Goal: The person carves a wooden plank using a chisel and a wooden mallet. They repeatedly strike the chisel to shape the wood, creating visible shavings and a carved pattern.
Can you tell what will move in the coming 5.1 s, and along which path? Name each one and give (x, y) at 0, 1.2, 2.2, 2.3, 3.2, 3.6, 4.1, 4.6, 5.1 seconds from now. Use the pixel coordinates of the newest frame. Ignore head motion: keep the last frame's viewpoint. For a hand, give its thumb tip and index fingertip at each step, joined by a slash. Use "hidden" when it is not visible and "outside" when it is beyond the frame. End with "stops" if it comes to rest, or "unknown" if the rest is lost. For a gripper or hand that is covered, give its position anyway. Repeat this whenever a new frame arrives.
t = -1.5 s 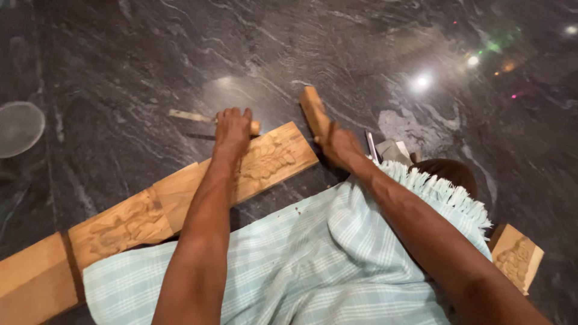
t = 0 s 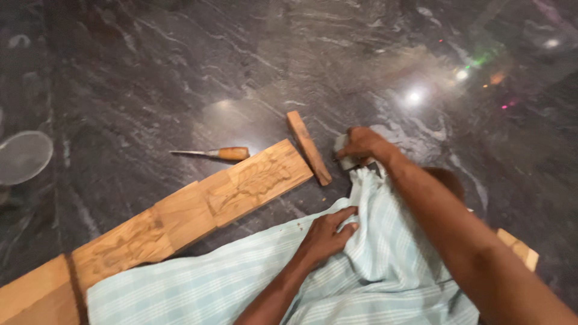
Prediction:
wooden block mallet: (309, 148) (309, 148) (309, 148) (309, 148) (301, 145) (300, 144) (310, 148) (303, 117) (361, 79)
wide flat steel chisel blade: hidden hidden (365, 115) (317, 145) (210, 210) (211, 209) (213, 207) (210, 199) (217, 201)
flat grey sharpening stone: (345, 151) (329, 154) stops
left hand: (354, 227)/(355, 209) (347, 225)/(341, 204) (344, 214)/(327, 192) (319, 198)/(314, 180) (214, 202)/(217, 201) (218, 202)/(218, 203) (222, 201)/(221, 198) (219, 196)/(223, 199) (227, 196)/(228, 201)
right hand: (340, 155)/(354, 143) (362, 163)/(375, 160) (385, 103)/(379, 117) (341, 127)/(336, 136) (295, 172)/(310, 150) (301, 161)/(312, 146) (301, 154)/(305, 164) (292, 148)/(303, 137) (318, 107)/(348, 64)

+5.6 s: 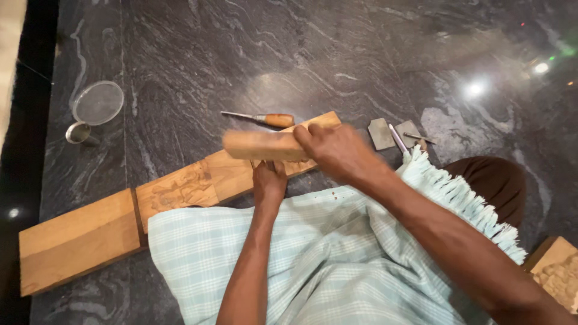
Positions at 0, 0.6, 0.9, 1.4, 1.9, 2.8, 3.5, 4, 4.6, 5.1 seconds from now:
wooden block mallet: (282, 146) (286, 133) (377, 122) (387, 129) (387, 131) (386, 109) (437, 78) (392, 117) (388, 125) (385, 124)
wide flat steel chisel blade: (265, 162) (267, 164) (222, 165) (247, 151) (316, 148) (305, 148) (303, 151) (229, 143) (254, 157) (260, 159)
left hand: (277, 158)/(275, 165) (273, 162)/(271, 165) (227, 155)/(231, 150) (249, 132)/(238, 127) (318, 149)/(315, 117) (310, 142)/(310, 134) (310, 148)/(309, 140) (219, 130)/(206, 120) (247, 143)/(250, 144) (262, 152)/(265, 149)
right hand: (308, 146)/(300, 130) (318, 159)/(316, 132) (366, 163)/(383, 137) (366, 167)/(380, 155) (364, 167)/(379, 157) (361, 153)/(374, 138) (383, 123)/(402, 115) (366, 153)/(383, 146) (364, 154)/(377, 145) (362, 155)/(376, 142)

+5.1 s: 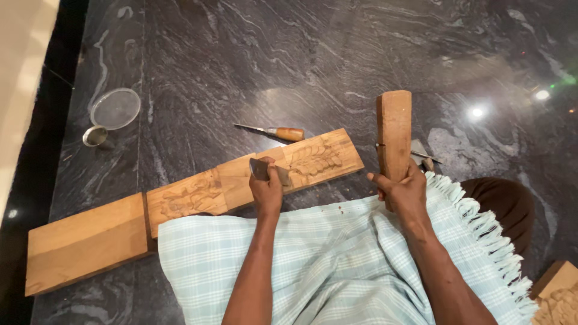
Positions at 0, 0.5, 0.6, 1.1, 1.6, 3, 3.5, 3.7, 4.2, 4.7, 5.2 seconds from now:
wooden block mallet: (395, 144) (393, 145) (392, 145) (390, 141) (298, 153) (386, 150) (382, 151) (382, 150) (378, 150) (399, 145) (408, 151)
wide flat steel chisel blade: (268, 172) (269, 173) (269, 173) (271, 171) hidden (246, 162) (237, 169) (248, 166) (260, 167) (326, 158) (326, 164)
left hand: (271, 164)/(274, 162) (273, 166)/(275, 166) (273, 166)/(276, 165) (279, 169)/(279, 166) (287, 165)/(283, 159) (244, 160)/(245, 153) (237, 163)/(239, 152) (246, 161)/(245, 144) (253, 141)/(253, 142) (333, 156)/(328, 136) (332, 157)/(328, 135)
right hand: (371, 174)/(385, 162) (369, 174)/(384, 166) (369, 175)/(384, 165) (368, 175)/(386, 159) (323, 147)/(321, 132) (363, 180)/(376, 170) (361, 181)/(374, 171) (359, 180)/(372, 171) (357, 180)/(371, 169) (374, 175)/(389, 166) (381, 185)/(395, 179)

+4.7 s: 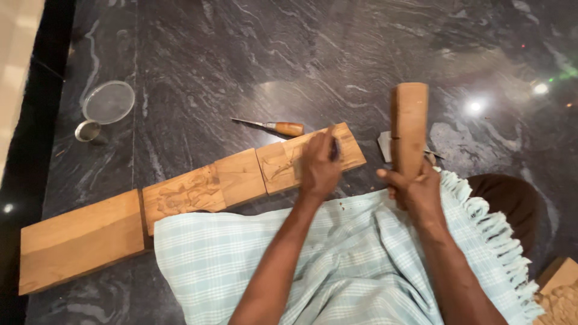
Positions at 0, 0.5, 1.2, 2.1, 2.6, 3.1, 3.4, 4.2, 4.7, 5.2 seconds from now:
wooden block mallet: (409, 140) (418, 146) (394, 120) (368, 141) (381, 138) (357, 149) (396, 140) (385, 142) (383, 143) (379, 142)
wide flat steel chisel blade: (331, 152) (331, 158) (328, 154) (326, 159) (325, 160) (319, 160) (256, 163) (253, 151) (258, 166) (269, 167)
left hand: (339, 150)/(334, 129) (338, 151)/(334, 128) (333, 152)/(328, 132) (334, 154)/(330, 137) (332, 153)/(326, 133) (324, 157)/(322, 144) (249, 144)/(243, 139) (237, 141)/(231, 138) (241, 148)/(251, 150) (273, 162)/(275, 160)
right hand: (381, 171)/(397, 161) (389, 182)/(403, 175) (385, 161)/(405, 144) (381, 171)/(396, 153) (383, 168)/(401, 152) (371, 182)/(381, 162) (386, 181)/(406, 160) (374, 182)/(391, 158) (373, 182)/(390, 162) (371, 182)/(388, 162)

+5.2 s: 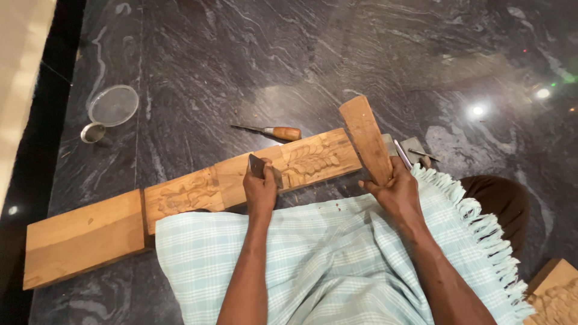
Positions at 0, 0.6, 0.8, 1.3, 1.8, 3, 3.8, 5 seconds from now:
wide flat steel chisel blade: (265, 171) (255, 167) (266, 172) (268, 170) (282, 165) (242, 167) (269, 167) (265, 163)
left hand: (268, 165)/(270, 164) (254, 159)/(260, 156) (268, 163)/(270, 162) (277, 166)/(276, 163) (289, 165)/(284, 164) (240, 160)/(252, 162) (271, 160)/(272, 161) (266, 144)/(267, 135)

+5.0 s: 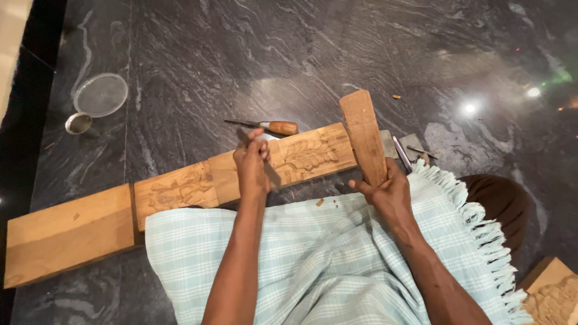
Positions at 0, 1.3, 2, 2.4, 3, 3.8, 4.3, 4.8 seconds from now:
wooden block mallet: (366, 142) (362, 149) (336, 141) (319, 136) (386, 144) (414, 158) (446, 145) (528, 154)
wide flat steel chisel blade: (260, 161) (290, 151) (291, 153) (291, 158) (288, 157) (304, 147) (331, 162) (329, 161)
left hand: (262, 141)/(263, 131) (308, 154)/(303, 141) (304, 163)/(303, 150) (302, 164)/(301, 152) (304, 167)/(302, 153) (315, 151)/(312, 133) (343, 157)/(338, 148) (341, 153)/(335, 149)
right hand: (352, 183)/(368, 164) (351, 187)/(365, 170) (428, 82)/(471, 57) (346, 162)/(354, 144) (369, 184)/(393, 171) (387, 194)/(410, 183) (404, 183)/(424, 178) (491, 149)/(493, 161)

